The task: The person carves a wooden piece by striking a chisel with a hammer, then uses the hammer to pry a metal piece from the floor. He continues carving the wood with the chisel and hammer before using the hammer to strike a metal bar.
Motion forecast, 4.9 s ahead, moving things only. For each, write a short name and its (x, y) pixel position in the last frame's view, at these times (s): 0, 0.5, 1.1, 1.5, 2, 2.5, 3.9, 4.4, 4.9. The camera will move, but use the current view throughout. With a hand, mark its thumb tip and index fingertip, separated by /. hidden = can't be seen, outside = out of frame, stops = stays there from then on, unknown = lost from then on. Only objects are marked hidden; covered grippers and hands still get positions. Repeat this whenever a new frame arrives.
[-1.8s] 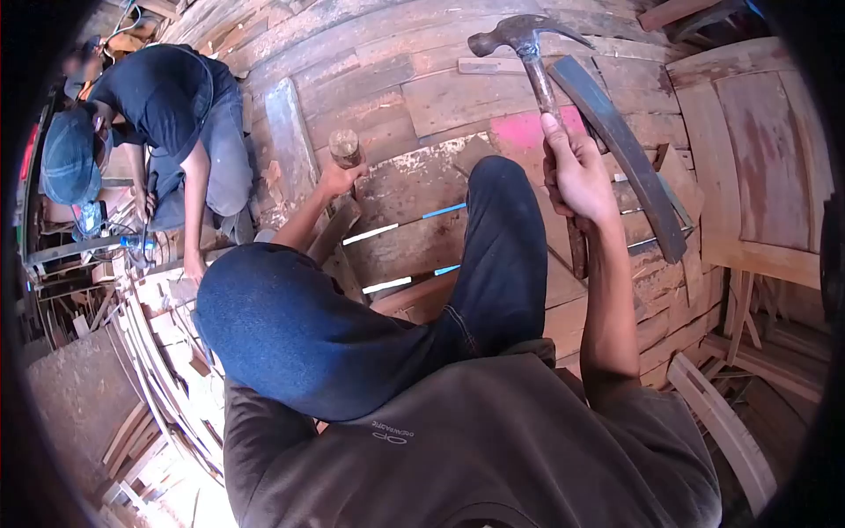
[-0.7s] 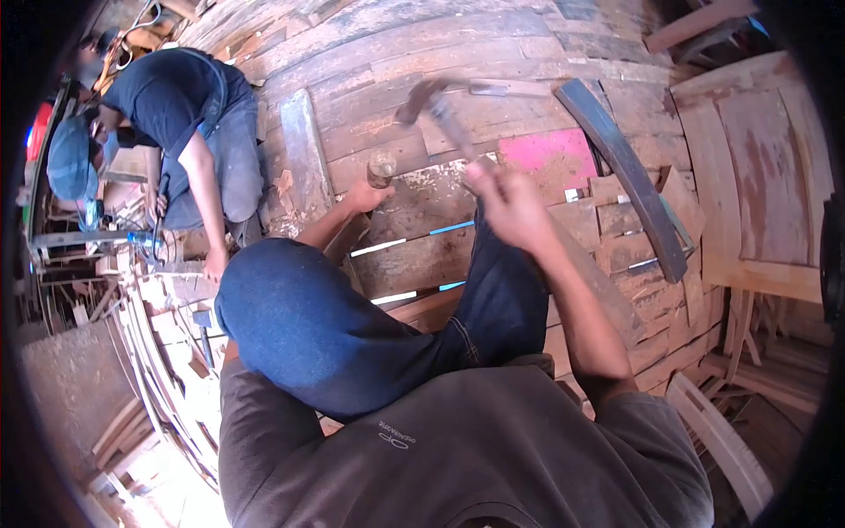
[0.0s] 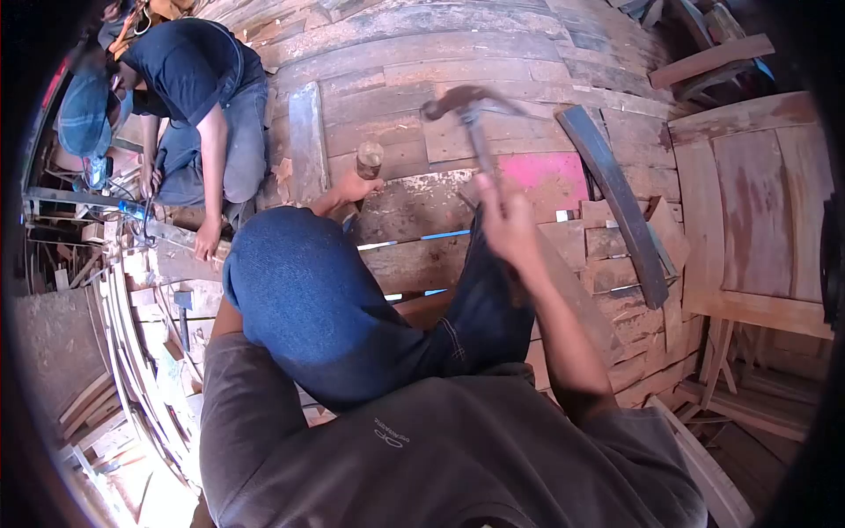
claw hammer: (486, 161) (554, 161) (496, 163) (452, 187) (702, 129) (546, 158) (521, 194) (504, 211) (469, 195)
wooden-handled chisel: (367, 170) (359, 159) (376, 176) (386, 186) (384, 175) (346, 164) (354, 189) (349, 192) (358, 196)
left hand: (380, 182)/(379, 168) (374, 164)/(369, 165) (385, 190)/(388, 172) (396, 200)/(397, 174) (397, 188)/(399, 166) (365, 168)/(359, 165) (376, 189)/(369, 191) (374, 196)/(363, 201) (378, 201)/(375, 199)
right hand: (480, 178)/(483, 200) (552, 181)/(549, 219) (498, 185)/(504, 213) (455, 206)/(466, 231) (721, 136)/(659, 133) (542, 172)/(540, 213) (524, 208)/(530, 238) (506, 223)/(507, 253) (473, 217)/(479, 230)

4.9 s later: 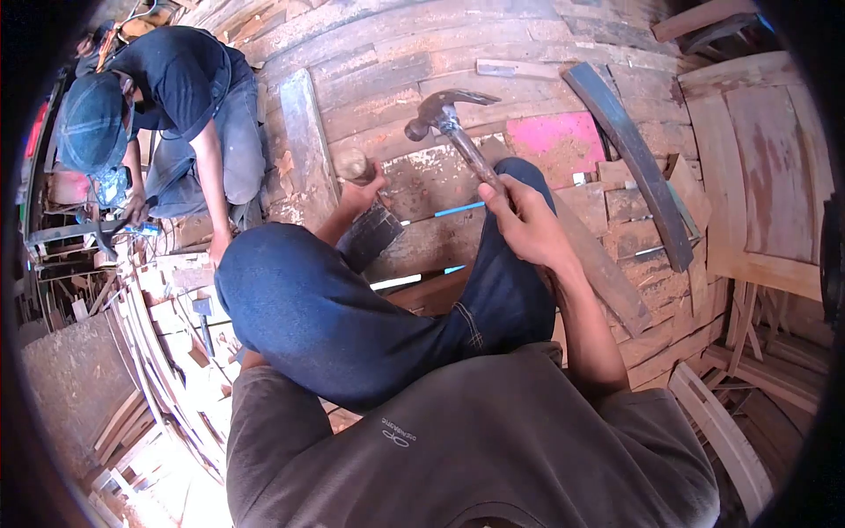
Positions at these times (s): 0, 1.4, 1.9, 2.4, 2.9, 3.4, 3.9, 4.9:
claw hammer: (479, 164) (606, 25) (616, 110) (526, 139) (414, 154) (413, 131) hidden (538, 153)
wooden-handled chisel: (362, 177) (371, 174) (355, 170) (365, 163) (373, 160) (371, 165) (368, 160) (333, 174)
left hand: (385, 179)/(381, 178) (399, 178)/(393, 177) (378, 166)/(370, 167) (385, 166)/(381, 164) (386, 166)/(377, 156) (390, 171)/(386, 166) (388, 166)/(382, 168) (356, 174)/(354, 169)
right hand: (486, 188)/(494, 201) (583, 30)/(613, 92) (608, 131)/(619, 172) (526, 175)/(533, 193) (428, 182)/(453, 197) (432, 158)/(454, 172) unknown

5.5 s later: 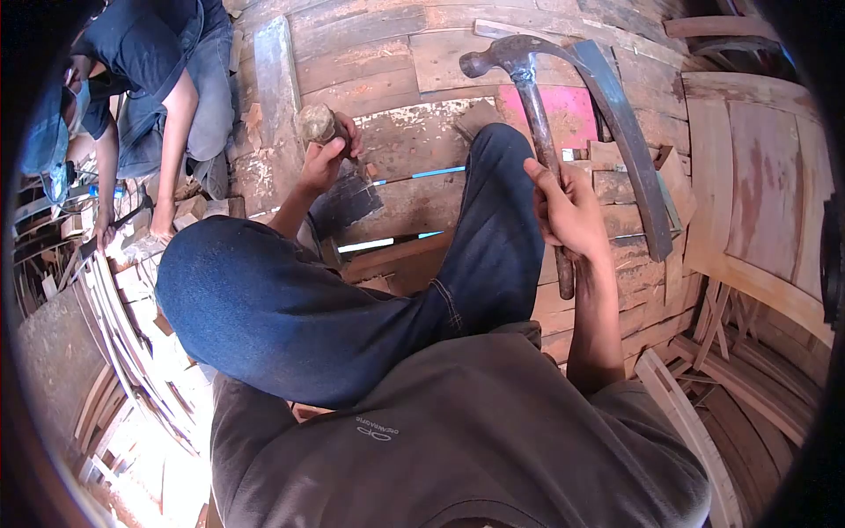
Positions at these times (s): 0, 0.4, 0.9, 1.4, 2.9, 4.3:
claw hammer: (543, 139) (533, 139) (527, 141) (503, 161) (580, 153) (561, 148)
wooden-handled chisel: (331, 135) (335, 133) (345, 146) (378, 163) (247, 79) (334, 121)
left hand: (340, 143)/(350, 134) (337, 142)/(352, 131) (357, 159)/(358, 150) (408, 166)/(397, 164) (284, 57)/(272, 73) (365, 122)/(352, 127)
right hand: (529, 161)/(543, 193) (522, 165)/(539, 197) (519, 168)/(532, 195) (498, 189)/(505, 213) (575, 174)/(585, 196) (547, 179)/(558, 194)

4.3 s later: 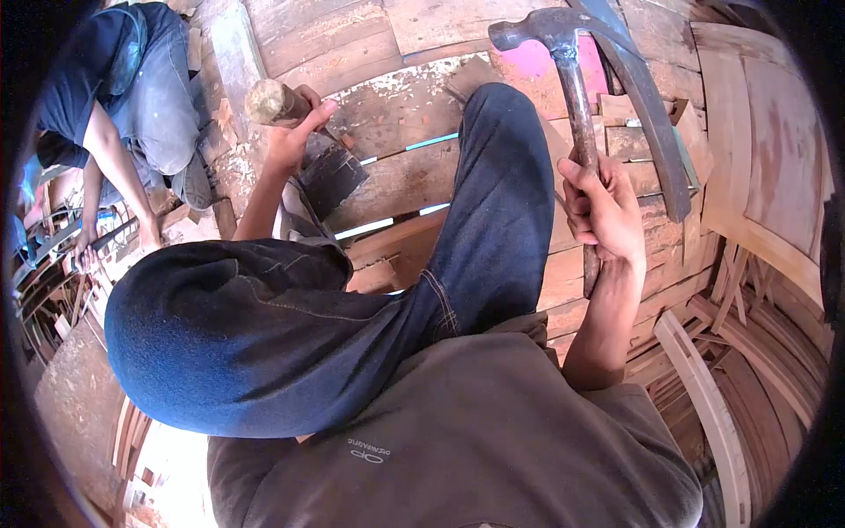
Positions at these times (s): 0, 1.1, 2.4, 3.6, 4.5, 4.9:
claw hammer: (580, 121) (573, 143) (468, 73) (541, 135) (551, 143) (445, 116)
wooden-handled chisel: (296, 112) (308, 128) (331, 107) (303, 124) (307, 111) (325, 109)
left hand: (332, 106)/(318, 115) (352, 127)/(333, 132) (361, 115)/(352, 91) (337, 128)/(322, 119) (334, 116)/(324, 112) (352, 120)/(344, 112)
right hand: (563, 161)/(578, 180) (556, 181)/(572, 199) (482, 125)/(514, 158) (543, 156)/(540, 194) (542, 181)/(553, 206) (464, 163)/(476, 169)

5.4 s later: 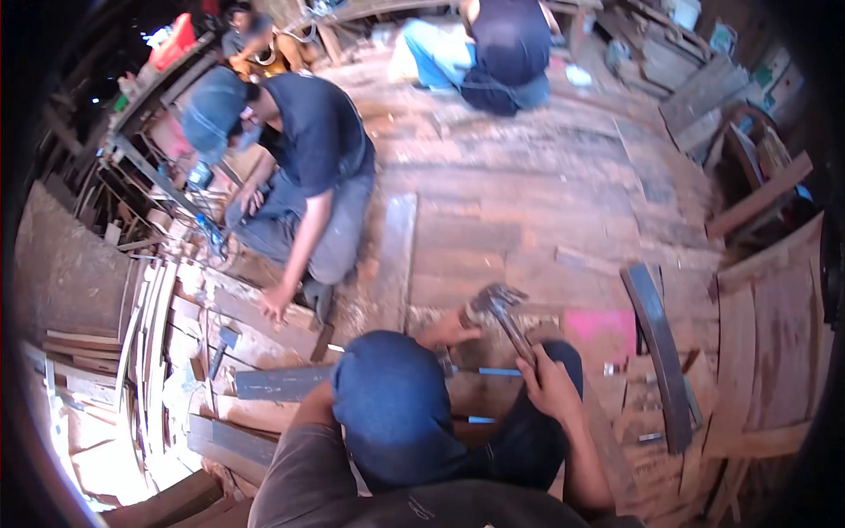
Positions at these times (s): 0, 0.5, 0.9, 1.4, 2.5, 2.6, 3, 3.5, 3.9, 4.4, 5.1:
claw hammer: (518, 341) (523, 352) (549, 344) (552, 351) (514, 364) (528, 357) (581, 324) (564, 333) (575, 328) (515, 344) (516, 344)
left hand: (482, 336)/(483, 309) (484, 341)/(486, 314) (484, 342)/(486, 312) (483, 338)/(483, 308) (476, 336)/(475, 317) (483, 341)/(480, 321) (476, 336)/(474, 322) (469, 332)/(470, 310) (470, 335)/(467, 330) (470, 336)/(468, 327) (477, 338)/(480, 315)
right hand: (521, 364)/(528, 358) (514, 375)/(517, 379) (541, 371)/(542, 370) (546, 382)/(548, 396) (522, 406)/(528, 420) (528, 399)/(536, 416) (562, 381)/(575, 381) (551, 363)/(551, 377) (559, 353)/(558, 368) (514, 363)/(525, 377) (513, 364)/(523, 375)

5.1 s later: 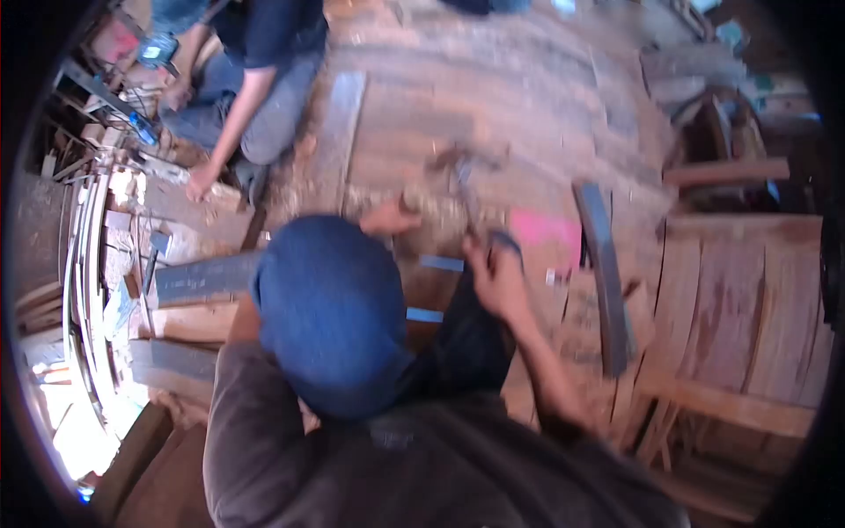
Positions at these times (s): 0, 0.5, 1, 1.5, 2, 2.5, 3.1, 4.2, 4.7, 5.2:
claw hammer: (474, 222) (570, 247) (553, 245) (532, 249) (514, 250) (572, 237) (660, 218) (565, 233) (565, 244) (570, 242)
wooden-handled chisel: (407, 206) (388, 194) (386, 186) (394, 201) (404, 217) (410, 204) (391, 190) (397, 198) (353, 241) (350, 195)
left hand: (423, 219)/(428, 195) (414, 208)/(403, 203) (410, 204)/(399, 199) (417, 217)/(405, 211) (422, 232)/(411, 225) (419, 217)/(420, 196) (414, 206)/(405, 199) (412, 217)/(407, 209) (373, 254)/(368, 239) (373, 205)/(363, 195)
right hand: (471, 243)/(479, 258) (553, 267)/(556, 295) (537, 265)/(543, 289) (520, 275)/(521, 291) (509, 276)/(509, 290) (507, 251)/(499, 261) (659, 239)/(630, 273) (565, 255)/(553, 292) (566, 267)/(553, 298) (569, 264)/(559, 294)

